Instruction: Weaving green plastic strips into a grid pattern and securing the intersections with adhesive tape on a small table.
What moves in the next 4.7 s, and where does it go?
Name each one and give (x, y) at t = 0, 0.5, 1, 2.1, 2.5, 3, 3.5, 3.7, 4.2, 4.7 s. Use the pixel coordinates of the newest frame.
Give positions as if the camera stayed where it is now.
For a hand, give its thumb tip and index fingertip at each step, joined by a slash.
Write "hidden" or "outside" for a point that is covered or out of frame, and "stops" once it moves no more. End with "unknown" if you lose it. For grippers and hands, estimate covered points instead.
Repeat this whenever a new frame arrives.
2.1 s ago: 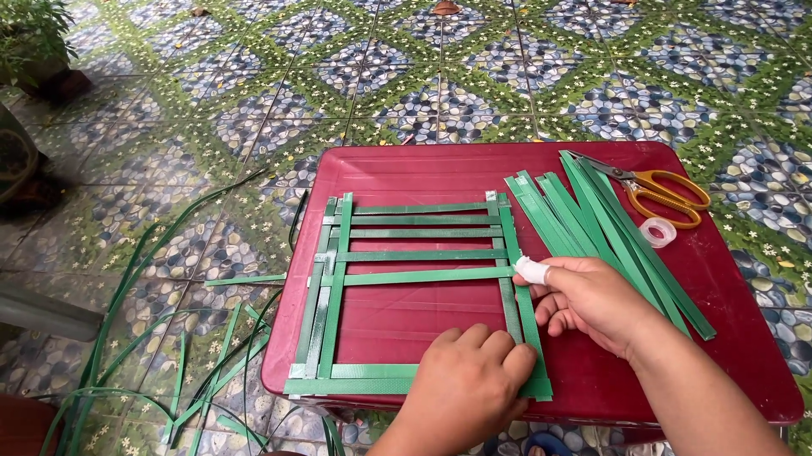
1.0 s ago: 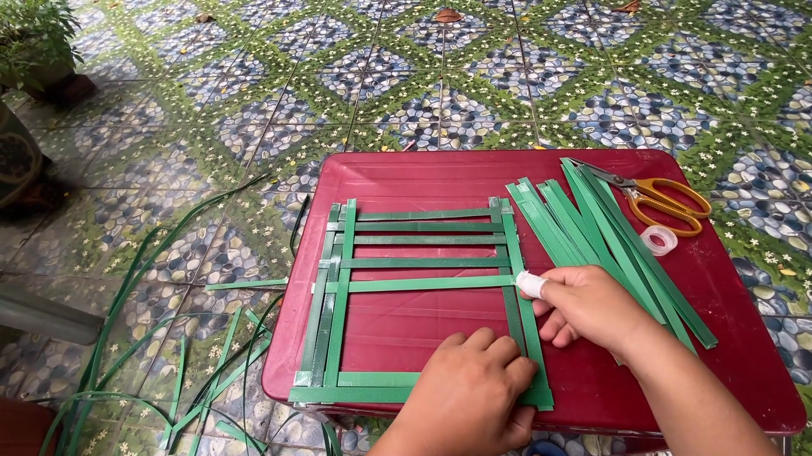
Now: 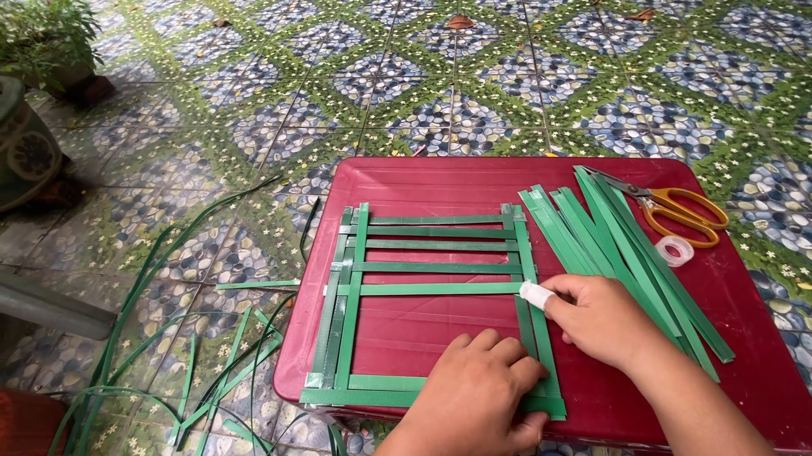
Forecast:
woven green plastic strip grid: (435, 304) (433, 304) (435, 305) (426, 301) (400, 320) (439, 312) (447, 303) (451, 303) (454, 276) (455, 272)
left hand: (543, 419)/(531, 378) (335, 288)/(315, 270) (355, 303)/(318, 282) (323, 304)/(325, 317) (328, 384)/(324, 397) (415, 404)/(403, 420) (291, 397)/(319, 402) (276, 357)/(324, 350) (344, 275)/(351, 267) (364, 266)/(363, 271)
right hand: (539, 296)/(531, 306) (538, 299)/(533, 306) (540, 299)/(535, 306) (533, 273)/(520, 267) (573, 248)/(562, 241) (546, 287)/(537, 284) (540, 290)/(525, 284) (549, 286)/(532, 279) (561, 267)/(541, 258) (563, 260)/(549, 255)

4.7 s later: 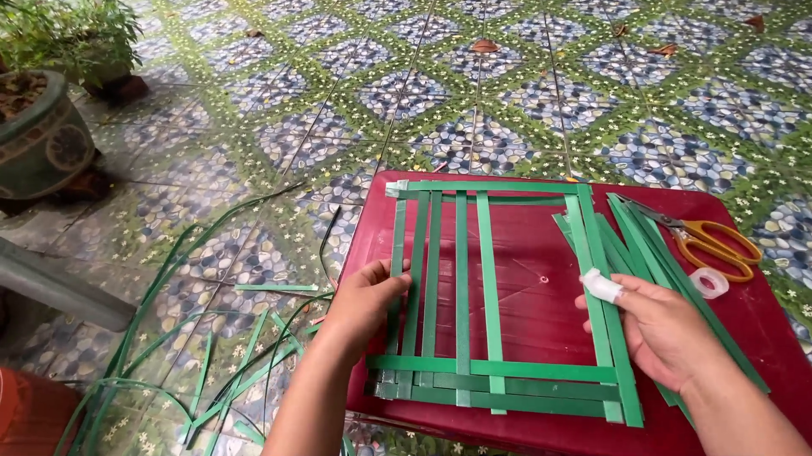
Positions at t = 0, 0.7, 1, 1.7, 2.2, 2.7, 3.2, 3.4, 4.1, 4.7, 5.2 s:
left hand: (408, 278)/(407, 283) (413, 291)/(410, 288) (416, 294)/(412, 288) (423, 304)/(411, 277) (423, 307)/(409, 272) (420, 308)/(409, 273) (422, 300)/(405, 275) (421, 304)/(406, 275) (415, 296)/(409, 276) (411, 289)/(414, 278) (402, 273)/(405, 258)

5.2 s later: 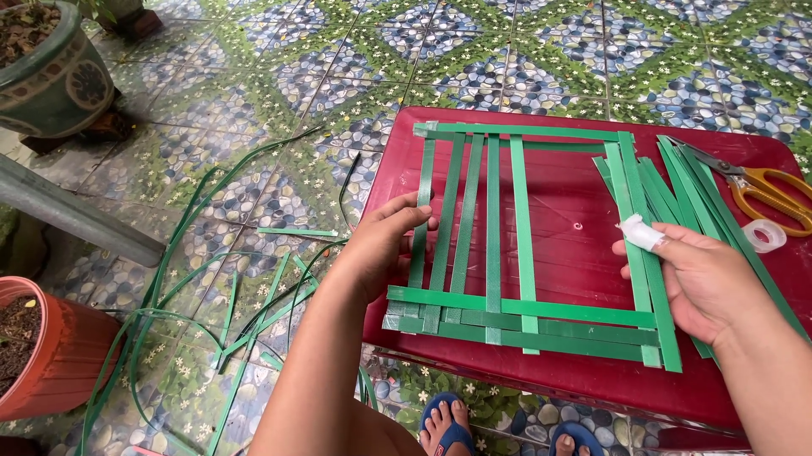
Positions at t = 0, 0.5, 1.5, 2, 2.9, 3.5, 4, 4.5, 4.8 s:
left hand: (429, 211)/(432, 198) (433, 217)/(428, 188) (429, 221)/(429, 191) (425, 224)/(426, 206) (403, 288)/(432, 200) stops
right hand: (645, 235)/(630, 230) (647, 233)/(634, 229) (650, 230)/(634, 223) (657, 233)/(641, 226) stops

